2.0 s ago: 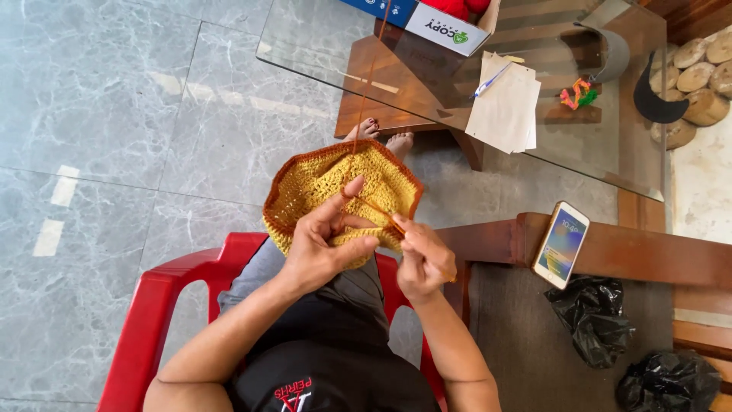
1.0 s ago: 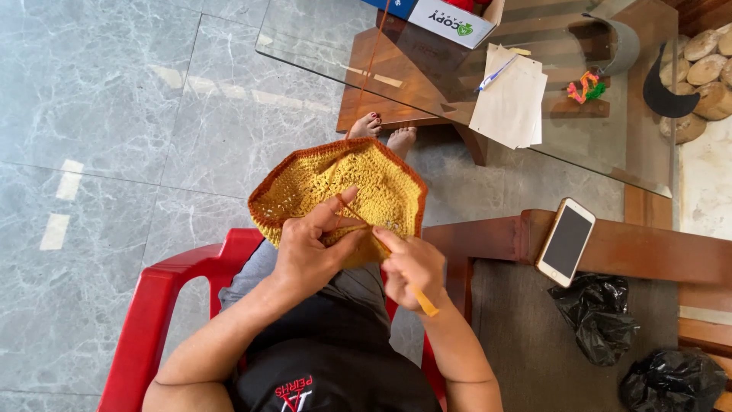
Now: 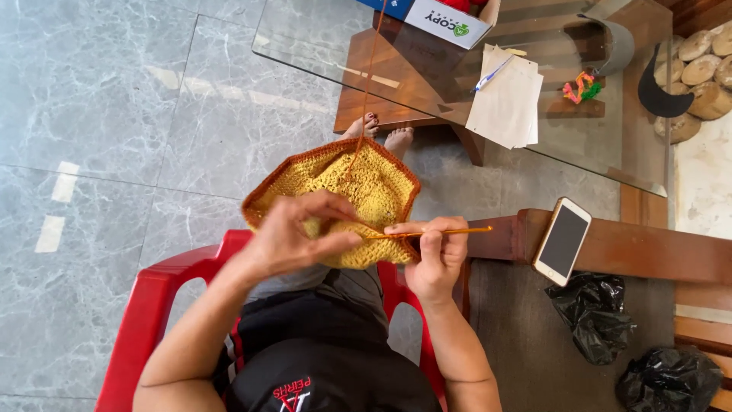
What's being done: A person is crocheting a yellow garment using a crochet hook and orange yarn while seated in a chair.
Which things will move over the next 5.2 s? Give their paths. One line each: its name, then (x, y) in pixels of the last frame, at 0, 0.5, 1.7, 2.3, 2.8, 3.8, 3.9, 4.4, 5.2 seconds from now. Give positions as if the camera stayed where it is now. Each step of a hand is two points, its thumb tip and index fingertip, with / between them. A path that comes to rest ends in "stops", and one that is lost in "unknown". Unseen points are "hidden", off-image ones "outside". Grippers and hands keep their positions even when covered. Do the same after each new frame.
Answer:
gold metal crochet hook: (429, 233) (432, 242) (412, 250) (434, 267) (439, 259) (426, 230) (429, 231) (438, 241) (423, 262)
left hand: (361, 242)/(358, 218) (351, 278)/(365, 178) (385, 249)/(357, 173) (366, 248)/(363, 173) (360, 250)/(374, 197) (369, 251)/(372, 207) (367, 251)/(373, 211) (363, 247)/(371, 208) (361, 243)/(358, 225)
right hand: (436, 233)/(430, 235) (438, 244)/(433, 243) (415, 248)/(412, 249) (436, 275)/(429, 262) (452, 263)/(441, 259) (442, 227)/(433, 229) (445, 229)/(436, 231) (450, 237)/(440, 243) (431, 266)/(431, 262)

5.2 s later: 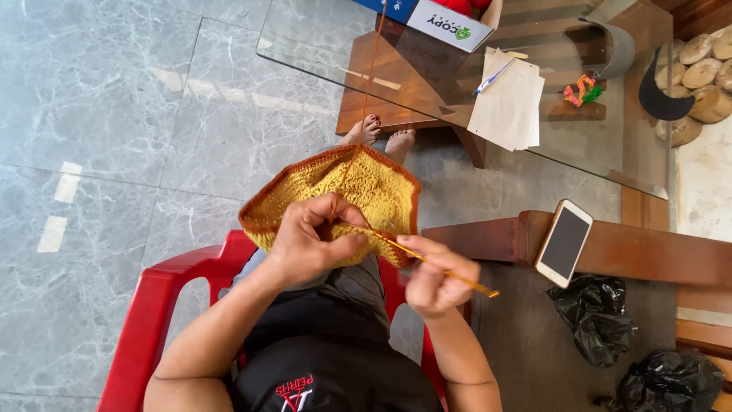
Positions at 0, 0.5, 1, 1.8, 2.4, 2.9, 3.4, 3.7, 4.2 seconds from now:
yellow crocheted piece with orange edging: (334, 192) (340, 200) (340, 200) (341, 199) (337, 195) (338, 194) (349, 206) (362, 228) (329, 228)
gold metal crochet hook: (426, 261) (428, 246) (405, 249) (403, 257) (443, 266) (444, 244) (439, 230) (468, 244) (417, 214)
orange yarn strand: (364, 126) (362, 126) (374, 126) (379, 129) (372, 130) (367, 129) (369, 126) (374, 114) (373, 126)
left hand: (363, 243)/(360, 224) (389, 250)/(341, 148) (384, 253)/(357, 162) (390, 263)/(379, 184) (374, 254)/(382, 187) (371, 252)/(380, 197) (344, 216)/(349, 216) (322, 253)/(364, 212) (382, 224)/(355, 153)
right hand: (433, 265)/(433, 261) (430, 246)/(415, 245) (394, 253)/(395, 247) (393, 265)/(400, 259) (453, 274)/(443, 264) (459, 245)/(448, 243) (455, 228)/(447, 231) (488, 245)/(473, 243) (420, 212)/(415, 212)

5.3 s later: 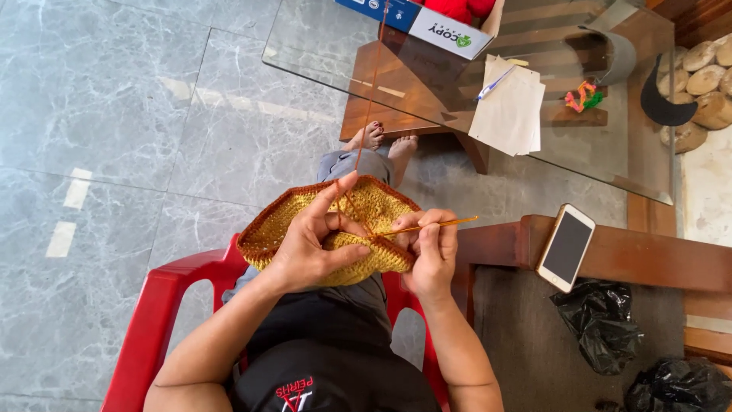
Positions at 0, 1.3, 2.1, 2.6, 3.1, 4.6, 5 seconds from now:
gold metal crochet hook: (426, 227) (428, 255) (435, 264) (436, 238) (407, 258) (434, 244) (423, 257)
left hand: (370, 251)/(348, 162) (371, 255)/(365, 190) (369, 248)/(367, 191) (355, 220)/(368, 208) (388, 243)/(332, 159) (372, 257)/(367, 184) (370, 249)/(358, 180)
right hand: (434, 224)/(428, 226) (436, 255)/(425, 255) (438, 270)/(425, 260) (445, 239)/(433, 237) (396, 254)/(396, 256) (448, 244)/(438, 243) (421, 252)/(415, 255)

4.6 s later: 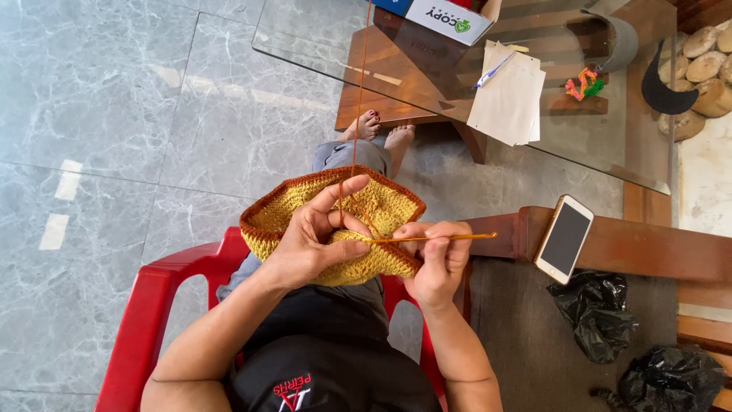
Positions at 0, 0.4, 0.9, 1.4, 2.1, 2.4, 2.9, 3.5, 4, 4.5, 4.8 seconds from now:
gold metal crochet hook: (432, 238) (421, 252) (420, 239) (430, 239) (425, 259) (419, 247) (397, 258) (444, 258) (436, 234) (436, 239) (398, 252)
orange yarn strand: (357, 128) (356, 128) (359, 129) (350, 131) (347, 128) (361, 128) (363, 129) (348, 131) (355, 127) (385, 125) (375, 129)
left hand: (369, 252)/(363, 177) (366, 244)/(353, 173) (368, 243)/(361, 186) (361, 242)/(358, 188) (361, 244)/(361, 196) (380, 256)/(381, 201) (386, 247)/(372, 182) (365, 250)/(370, 213) (367, 250)/(370, 246) (385, 289)/(347, 156) (393, 268)/(348, 161)
right hand: (447, 238)/(437, 237) (419, 248)/(413, 250) (421, 232)/(422, 240) (445, 235)/(438, 243) (435, 265)/(433, 260) (426, 249)/(424, 247) (383, 250)/(383, 251) (449, 255)/(448, 254) (446, 232)/(441, 231) (439, 239)/(438, 239) (389, 253)/(390, 253)

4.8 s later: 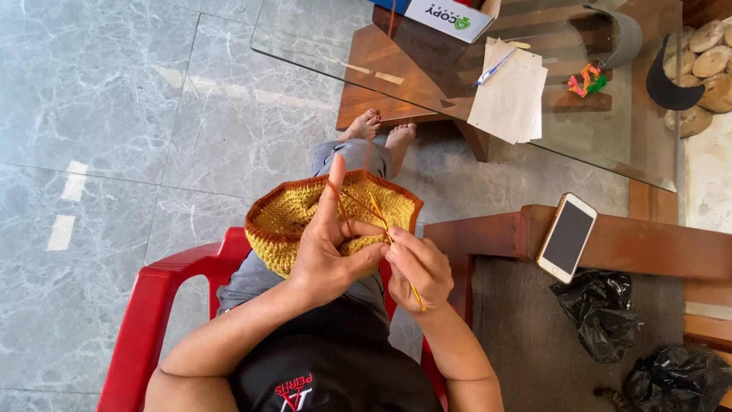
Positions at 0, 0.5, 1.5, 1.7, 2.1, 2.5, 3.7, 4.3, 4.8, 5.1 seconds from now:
yellow crocheted piece with orange edging: (334, 216) (332, 222) (332, 225) (330, 224) (336, 223) (332, 221) (332, 218) (355, 231) (338, 224) (335, 226)
gold metal crochet hook: (397, 252) (437, 258) (431, 246) (433, 255) (395, 257) (438, 256) (446, 259) (450, 235) (420, 256) (403, 249)
orange yarn strand: (372, 128) (362, 130) (358, 130) (353, 131) (372, 129) (351, 130) (352, 132) (362, 132) stops
left hand: (392, 268)/(346, 161) (360, 257)/(360, 166) (363, 254)/(365, 192) (362, 248)/(363, 188) (364, 253)/(364, 192) (366, 253)/(367, 196) (368, 254)/(373, 223) (334, 246)/(327, 257) (394, 243)/(332, 144) (380, 253)/(337, 151)
right hand: (388, 252)/(388, 252) (446, 262)/(438, 258) (447, 245)/(440, 244) (439, 247)/(435, 253) (399, 267)/(393, 261) (451, 258)/(443, 256) (462, 263)/(452, 261) (464, 233)/(457, 232) (416, 254)/(419, 250) (400, 257)/(399, 257)

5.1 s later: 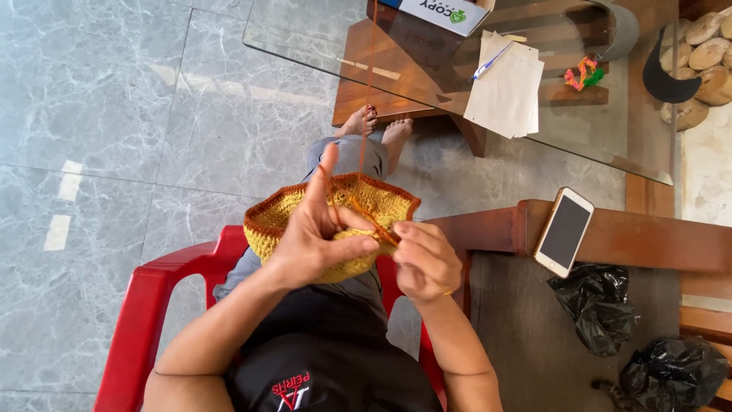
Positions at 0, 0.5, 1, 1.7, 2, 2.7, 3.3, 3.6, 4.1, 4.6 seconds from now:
gold metal crochet hook: (400, 246) (437, 264) (424, 238) (417, 253) (430, 238) (391, 252) (424, 241) (392, 250) (438, 247) (415, 224)
orange yarn strand: (364, 128) (348, 132) (355, 121) (351, 124) (347, 124) (355, 125) (356, 128) (351, 129) (348, 131) (357, 130)
left hand: (377, 250)/(333, 148) (354, 262)/(367, 162) (380, 249)/(351, 154) (378, 261)/(373, 179) (367, 252)/(369, 184) (361, 255)/(358, 185) (375, 259)/(370, 177) (383, 249)/(369, 181) (362, 251)/(367, 211) (378, 251)/(385, 201)
right hand: (398, 254)/(397, 254) (452, 270)/(445, 263) (437, 243)/(427, 236) (418, 251)/(407, 236) (449, 237)/(437, 236) (386, 263)/(384, 261) (434, 244)/(427, 250) (385, 249)/(384, 252) (446, 250)/(443, 247) (418, 223)/(417, 222)

